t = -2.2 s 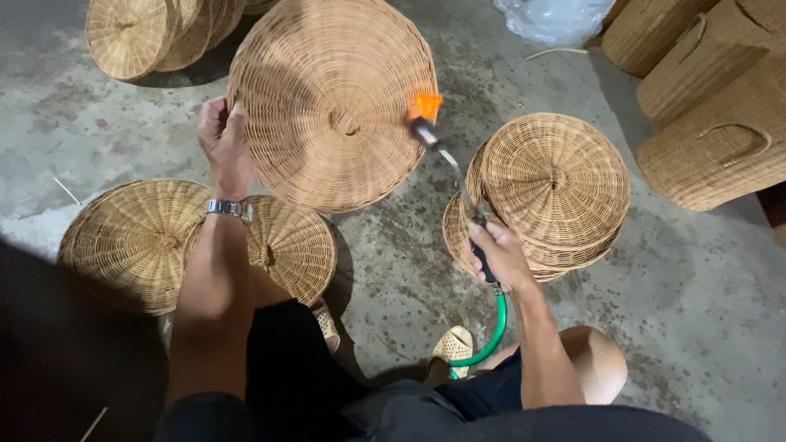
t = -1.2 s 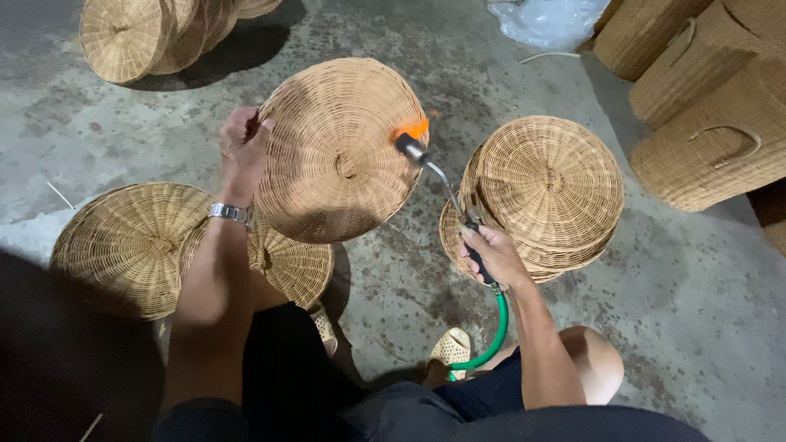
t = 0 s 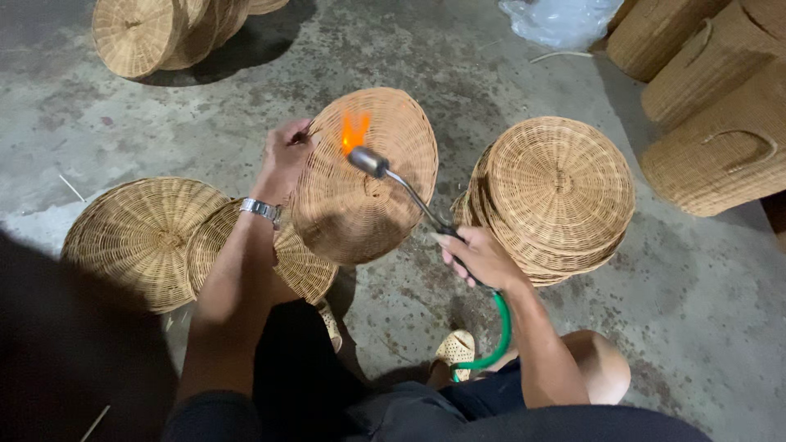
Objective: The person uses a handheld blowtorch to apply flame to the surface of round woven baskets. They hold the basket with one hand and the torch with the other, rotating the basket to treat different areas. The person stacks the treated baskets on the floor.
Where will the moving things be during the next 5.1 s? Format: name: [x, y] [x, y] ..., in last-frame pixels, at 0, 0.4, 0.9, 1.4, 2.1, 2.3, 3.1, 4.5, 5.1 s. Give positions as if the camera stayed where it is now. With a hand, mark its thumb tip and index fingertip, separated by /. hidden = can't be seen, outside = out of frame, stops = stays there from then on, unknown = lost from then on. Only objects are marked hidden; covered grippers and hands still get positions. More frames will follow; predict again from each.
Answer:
blowtorch with green hose: [431, 217] [446, 199] [500, 204] [513, 214] [430, 232] [435, 232] [431, 219] [459, 187] [475, 176]
round woven basket lid: [366, 176] [363, 177] [367, 235] [389, 236] [394, 160] [386, 138] [343, 87] [321, 77] [328, 88]
left hand: [314, 137]/[317, 133] [317, 138]/[310, 114] [363, 196]/[357, 174] [367, 204]/[366, 200] [329, 138]/[336, 142] [312, 133]/[320, 129] [256, 119]/[267, 115] [210, 111]/[222, 108] [213, 113]/[223, 112]
right hand: [442, 237]/[451, 258] [444, 218]/[451, 240] [496, 222]/[494, 237] [514, 238]/[509, 248] [442, 256]/[447, 275] [436, 256]/[442, 275] [433, 247]/[438, 267] [459, 208]/[461, 233] [480, 196]/[477, 214]

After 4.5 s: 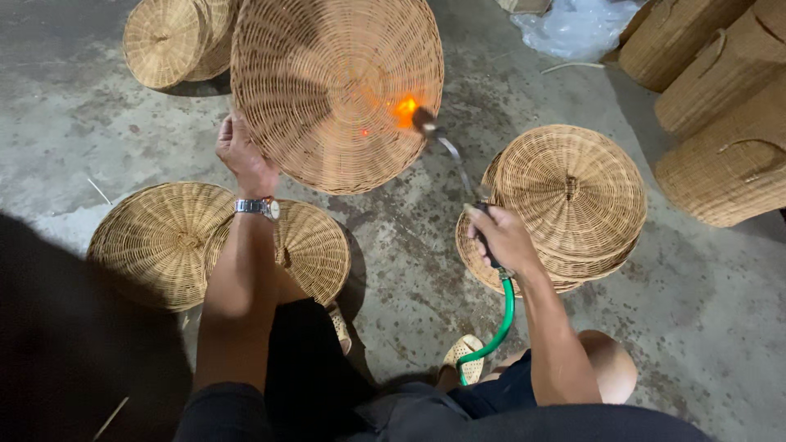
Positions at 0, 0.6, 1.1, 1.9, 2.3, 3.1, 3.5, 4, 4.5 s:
blowtorch with green hose: [470, 190] [487, 181] [459, 203] [500, 174] [504, 181] [465, 166] [527, 163] [533, 142] [475, 135]
round woven basket lid: [339, 83] [345, 95] [356, 106] [354, 129] [356, 133] [364, 151] [368, 138] [400, 136] [422, 213]
left hand: [234, 115]/[245, 112] [236, 117]/[246, 116] [255, 116]/[264, 112] [262, 118]/[269, 119] [266, 116]/[271, 125] [296, 117]/[295, 140] [271, 122]/[277, 120] [269, 127]/[279, 121] [388, 184]/[384, 150]
right hand: [470, 211]/[472, 237] [491, 200]/[488, 218] [469, 217]/[469, 240] [506, 196]/[505, 217] [513, 198]/[512, 219] [466, 186]/[473, 211] [501, 196]/[507, 199] [503, 171]/[509, 172] [461, 186]/[484, 169]

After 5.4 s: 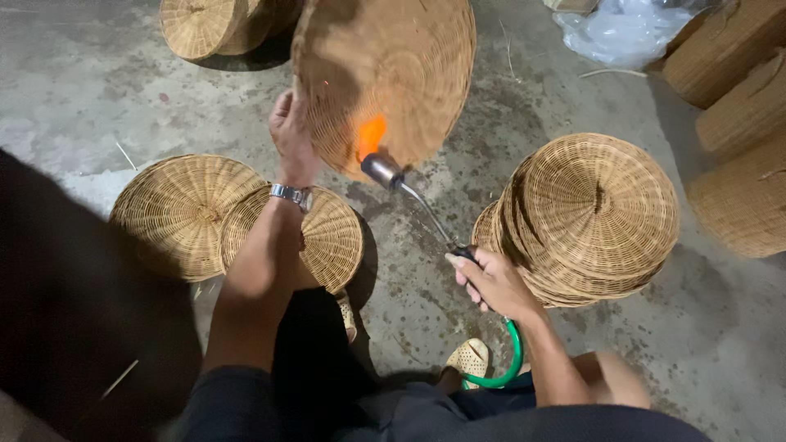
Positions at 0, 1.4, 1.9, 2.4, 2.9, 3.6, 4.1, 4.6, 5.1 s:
blowtorch with green hose: [446, 236] [470, 177] [479, 218] [451, 213] [483, 188] [522, 192] [527, 199] [516, 218] [525, 218]
round woven basket lid: [386, 76] [375, 70] [362, 59] [358, 54] [362, 60] [363, 67] [367, 89] [374, 105] [381, 125]
left hand: [298, 96]/[309, 92] [270, 96]/[282, 90] [260, 87]/[269, 79] [251, 90]/[264, 81] [257, 90]/[266, 81] [255, 90]/[265, 83] [266, 95]/[269, 89] [278, 100]/[282, 94] [294, 102]/[297, 99]
right hand: [456, 256]/[461, 276] [471, 196]/[472, 224] [473, 241]/[475, 267] [454, 235]/[457, 260] [480, 211]/[479, 238] [523, 217]/[516, 237] [529, 224]/[526, 248] [523, 231]/[522, 252] [532, 229]/[531, 251]

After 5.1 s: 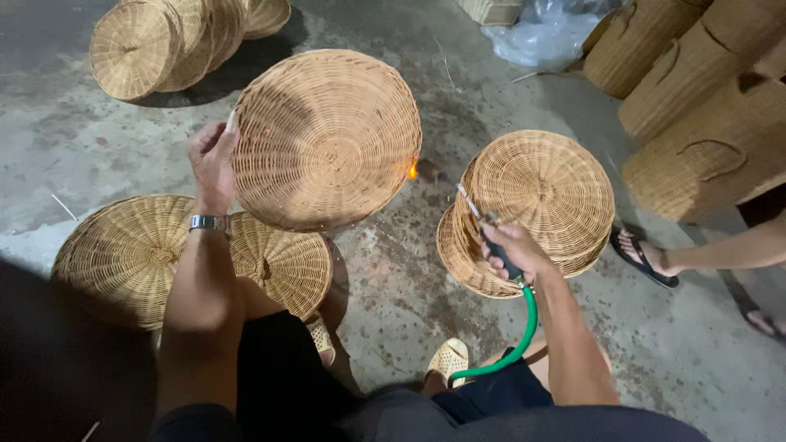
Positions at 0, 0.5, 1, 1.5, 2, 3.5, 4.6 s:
blowtorch with green hose: [475, 211] [467, 185] [454, 176] [457, 164] [415, 191] [450, 213] [433, 232]
round woven basket lid: [325, 141] [329, 154] [331, 163] [345, 160] [357, 136] [321, 98] [298, 102]
left hand: [232, 129]/[235, 125] [255, 130]/[254, 145] [266, 136]/[268, 151] [273, 141]/[276, 140] [275, 134]/[282, 128] [221, 124]/[231, 117] [223, 123]/[234, 117]
right hand: [483, 221]/[486, 241] [476, 207]/[478, 225] [467, 192]/[471, 216] [463, 186]/[464, 210] [427, 215]/[434, 240] [453, 233]/[458, 257] [441, 249]/[451, 274]

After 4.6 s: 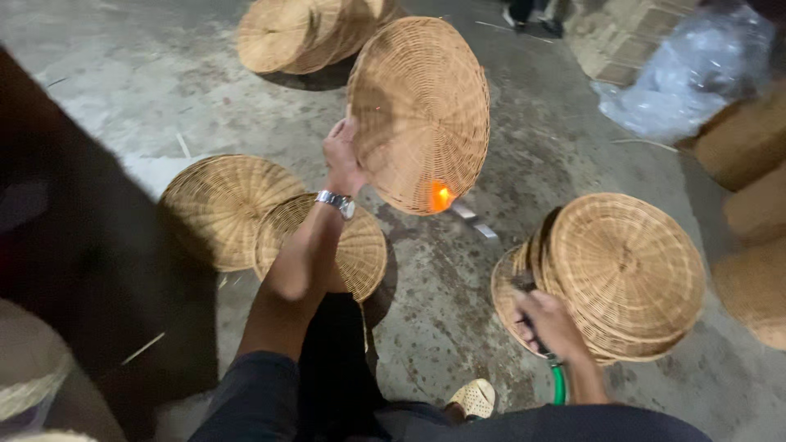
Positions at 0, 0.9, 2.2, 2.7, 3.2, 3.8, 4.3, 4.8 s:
blowtorch with green hose: [510, 268] [667, 259] [776, 349] [771, 339] [775, 335] [764, 332] [758, 330] [711, 353]
round woven basket lid: [419, 117] [425, 180] [640, 265] [641, 265] [631, 262] [633, 266] [620, 269] [620, 269]
left hand: [351, 119]/[361, 116] [394, 154]/[397, 160] [578, 325]/[594, 322] [563, 334]/[579, 320] [550, 277]/[517, 248] [550, 301]/[532, 272] [504, 300]/[494, 288] [313, 310]/[306, 314]
right hand: [514, 287]/[516, 314] [653, 279]/[641, 287] [737, 354]/[718, 362] [732, 343]/[718, 347] [735, 338]/[720, 347] [721, 339]/[707, 348] [714, 340]/[705, 350] [699, 340]/[688, 350]

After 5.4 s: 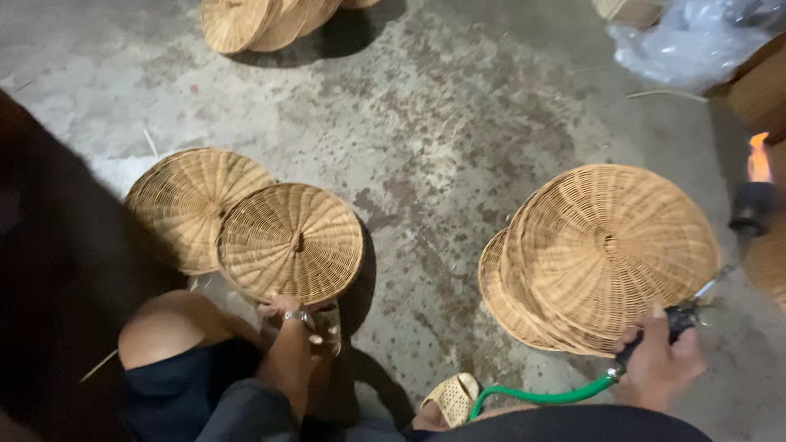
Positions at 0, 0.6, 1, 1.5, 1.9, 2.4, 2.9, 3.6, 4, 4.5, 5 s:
blowtorch with green hose: [698, 296] [553, 251] [448, 245] [452, 234] [459, 235] [452, 274] [492, 233] [492, 224] [511, 201] [503, 183] [488, 190]
round woven basket lid: [291, 243] [320, 106] [385, 91] [387, 104] [379, 103] [360, 89] [364, 89] [373, 125] [375, 139] [363, 154] [360, 161]
left hand: [270, 286]/[267, 293] [274, 142]/[276, 150] [278, 99]/[281, 95] [293, 105]/[298, 96] [274, 103]/[277, 97] [249, 99]/[257, 98] [253, 101]/[259, 94] [276, 108]/[280, 106] [290, 117]/[291, 111] [302, 122]/[299, 113] [309, 127]/[306, 112]
right hand: [654, 308]/[650, 317] [545, 282]/[531, 296] [453, 265]/[454, 292] [451, 254]/[451, 280] [460, 258]/[457, 282] [453, 294]/[449, 314] [487, 259]/[478, 273] [496, 247]/[489, 267] [504, 225]/[497, 245] [501, 206]/[503, 235] [497, 215]/[499, 240]

